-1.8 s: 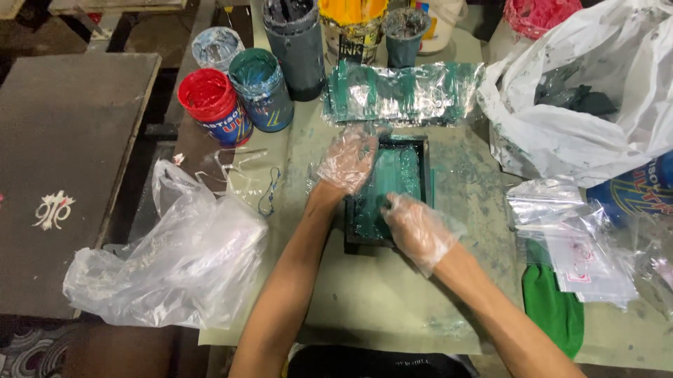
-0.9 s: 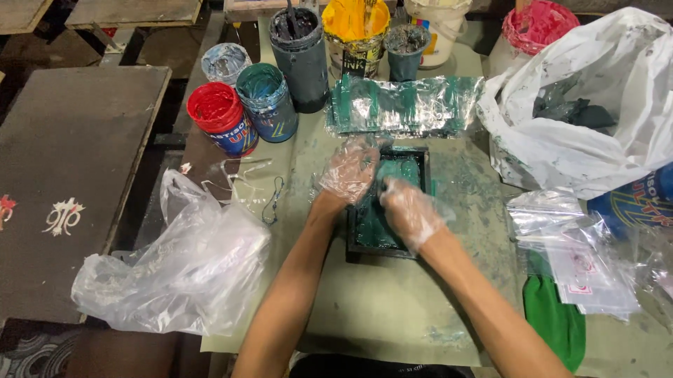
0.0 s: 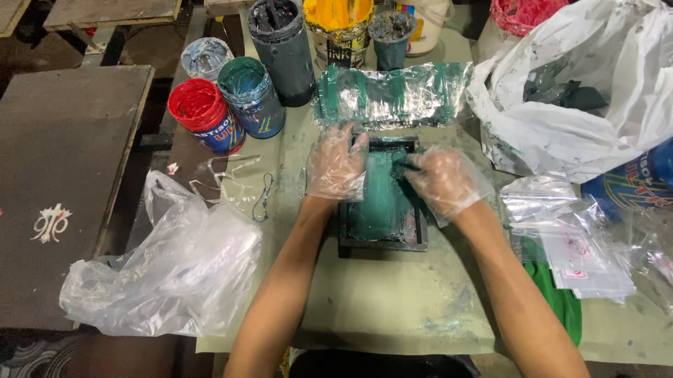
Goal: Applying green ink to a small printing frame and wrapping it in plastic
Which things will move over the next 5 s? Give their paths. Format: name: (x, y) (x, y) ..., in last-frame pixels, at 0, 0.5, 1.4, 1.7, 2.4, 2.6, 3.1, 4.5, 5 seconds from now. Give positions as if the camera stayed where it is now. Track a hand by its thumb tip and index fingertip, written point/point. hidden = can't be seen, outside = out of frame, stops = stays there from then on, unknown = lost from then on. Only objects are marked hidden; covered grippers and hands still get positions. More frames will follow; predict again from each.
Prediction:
small black printing frame with green ink: (382, 195) (382, 195) (380, 194) (379, 183) (313, 139) (317, 142) (321, 147) (323, 153) (325, 156)
dark green ink-soaked rag: (406, 170) (408, 171) (451, 166) (450, 167) (456, 164) (462, 157) (468, 164) (480, 170) (494, 160)
clear plastic strip with green ink stripes: (425, 192) (425, 192) (425, 192) (425, 192) (407, 189) (409, 183) (412, 190) (427, 192) (428, 186)
left hand: (366, 133)/(355, 120) (348, 126)/(332, 131) (352, 153)/(336, 159) (342, 149)/(329, 156) (274, 111)/(255, 112) (277, 112)/(260, 115) (281, 117)/(264, 123) (274, 124)/(265, 142) (275, 128)/(267, 143)
right hand: (398, 175)/(405, 169) (411, 184)/(410, 175) (456, 189)/(458, 166) (453, 186)/(452, 163) (453, 178)/(457, 162) (465, 172)/(468, 162) (470, 169)/(474, 165) (479, 184)/(489, 168) (496, 172)/(499, 170)

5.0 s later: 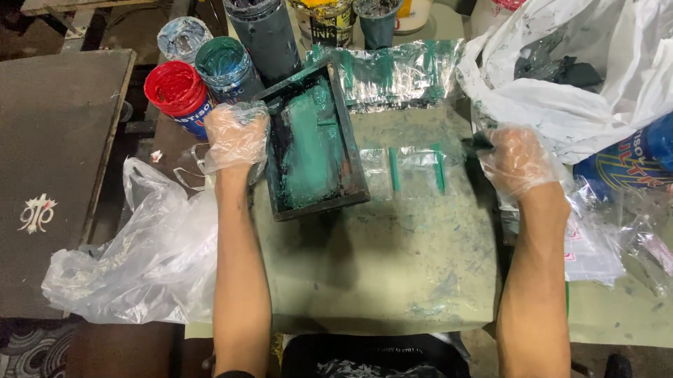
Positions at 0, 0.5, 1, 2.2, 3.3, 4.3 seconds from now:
small black printing frame with green ink: (311, 142) (338, 149) (393, 142) (386, 113) (381, 113) (439, 101)
dark green ink-soaked rag: (485, 145) (495, 135) (425, 115) (419, 71) (419, 64) (519, 50)
clear plastic strip with green ink stripes: (410, 172) (429, 163) (429, 163) (429, 163) hidden hidden
left hand: (258, 114)/(250, 130) (291, 105)/(285, 119) (347, 93)/(334, 100) (357, 60)/(334, 75) (339, 62)/(323, 70) (381, 38)/(376, 53)
right hand: (486, 156)/(489, 154) (486, 134)/(491, 147) (440, 123)/(441, 108) (441, 61)/(414, 67) (467, 35)/(439, 49) (518, 24)/(523, 16)

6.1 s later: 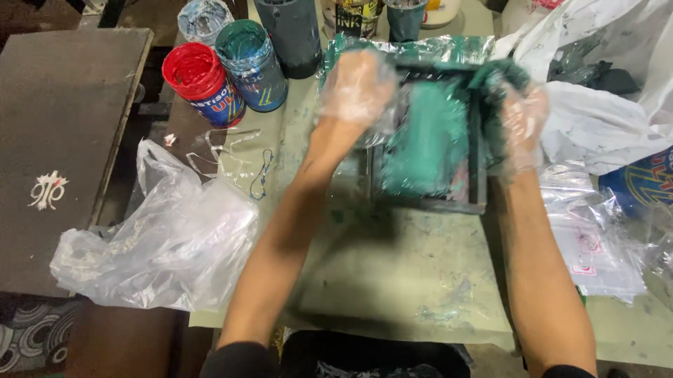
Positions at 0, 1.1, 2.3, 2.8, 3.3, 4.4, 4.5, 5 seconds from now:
small black printing frame with green ink: (431, 136) (377, 174) (374, 175) (374, 178) (374, 178) (371, 180) stops
dark green ink-soaked rag: (495, 92) (405, 131) (406, 134) (399, 138) (382, 136) (369, 172) (365, 183) (369, 178)
left hand: (358, 77)/(362, 76) (336, 132)/(325, 142) (326, 127)/(316, 142) (341, 116)/(336, 115) (352, 93)/(355, 110) (344, 130)/(341, 110) (345, 136)/(342, 114) (341, 112)/(357, 107)
right hand: (484, 72)/(489, 65) (406, 142)/(402, 134) (407, 140)/(404, 132) (405, 147)/(398, 143) (391, 149)/(384, 132) (372, 173)/(373, 168) (370, 185)/(373, 180) (371, 189)/(383, 185)

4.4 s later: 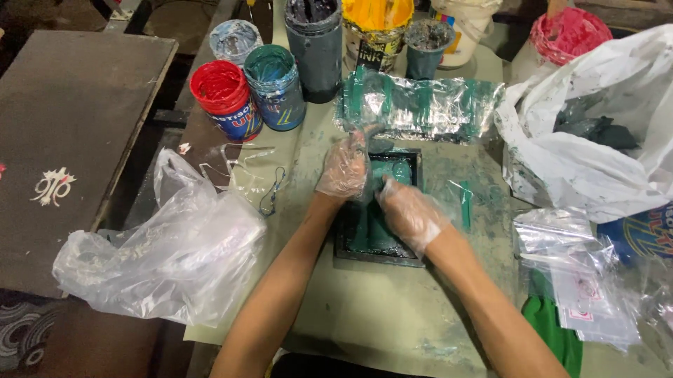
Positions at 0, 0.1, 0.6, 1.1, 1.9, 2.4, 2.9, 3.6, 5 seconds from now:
dark green ink-soaked rag: (383, 200) (379, 210) (383, 205) (387, 176) (386, 181) (388, 187) (386, 211) (386, 200) (384, 232)
left hand: (358, 155)/(358, 136) (359, 161)/(358, 140) (362, 141)/(376, 136) (362, 152)/(360, 142) (361, 150)/(361, 134) (360, 144)/(359, 137) (361, 147)/(359, 142) (359, 151)/(355, 151) (357, 148)/(355, 143)
right hand: (387, 201)/(387, 196) (384, 213)/(386, 208) (384, 217)/(395, 213) (388, 180)/(386, 170) (389, 183)/(387, 176) (401, 193)/(395, 187) (390, 213)/(385, 213) (393, 206)/(387, 199) (391, 232)/(383, 223)

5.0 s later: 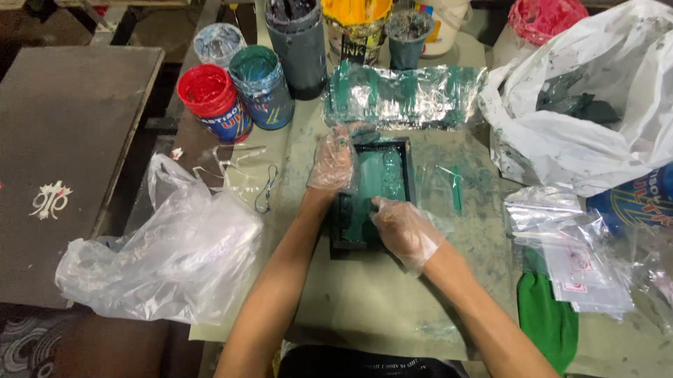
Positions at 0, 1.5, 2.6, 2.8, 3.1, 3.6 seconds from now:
dark green ink-soaked rag: (375, 219) (376, 205) (378, 202) (428, 141) (461, 142) (470, 147)
left hand: (344, 139)/(342, 135) (350, 146)/(346, 142) (348, 142)/(347, 125) (350, 145)/(352, 134) (337, 133)/(345, 126) (319, 124)/(314, 147)
right hand: (382, 219)/(374, 211) (379, 202)/(374, 199) (381, 199)/(373, 193) (413, 145)/(407, 137) (460, 114)/(457, 118) (482, 123)/(486, 130)

